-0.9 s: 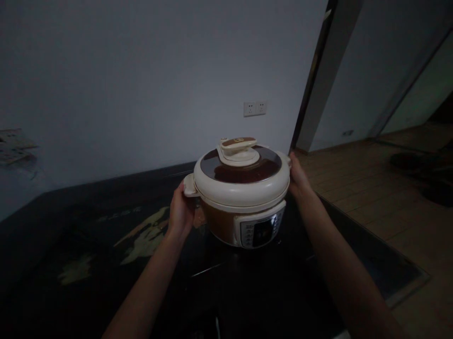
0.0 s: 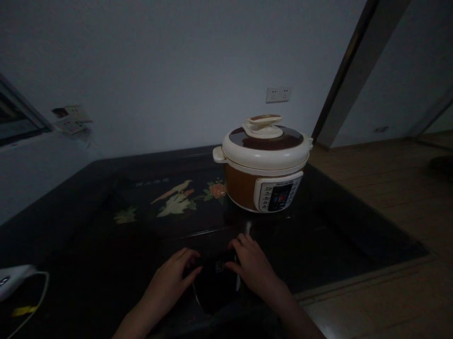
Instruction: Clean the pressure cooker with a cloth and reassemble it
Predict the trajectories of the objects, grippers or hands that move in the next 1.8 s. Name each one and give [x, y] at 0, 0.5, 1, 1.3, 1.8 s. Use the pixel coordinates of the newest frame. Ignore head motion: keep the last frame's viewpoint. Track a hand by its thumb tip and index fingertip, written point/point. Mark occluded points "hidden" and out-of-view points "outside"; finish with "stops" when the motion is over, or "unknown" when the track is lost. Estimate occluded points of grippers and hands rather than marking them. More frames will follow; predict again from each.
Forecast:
black cloth with light trim: [216, 282] [246, 258] [292, 242] [289, 242] [285, 241]
left hand: [197, 266]/[200, 260] [230, 247]/[228, 242] [272, 238]/[276, 233] [268, 236]/[272, 233] [237, 231]/[237, 235]
right hand: [229, 264]/[229, 251] [259, 245]/[260, 234] [300, 226]/[301, 219] [297, 228]/[296, 221] [294, 224]/[291, 225]

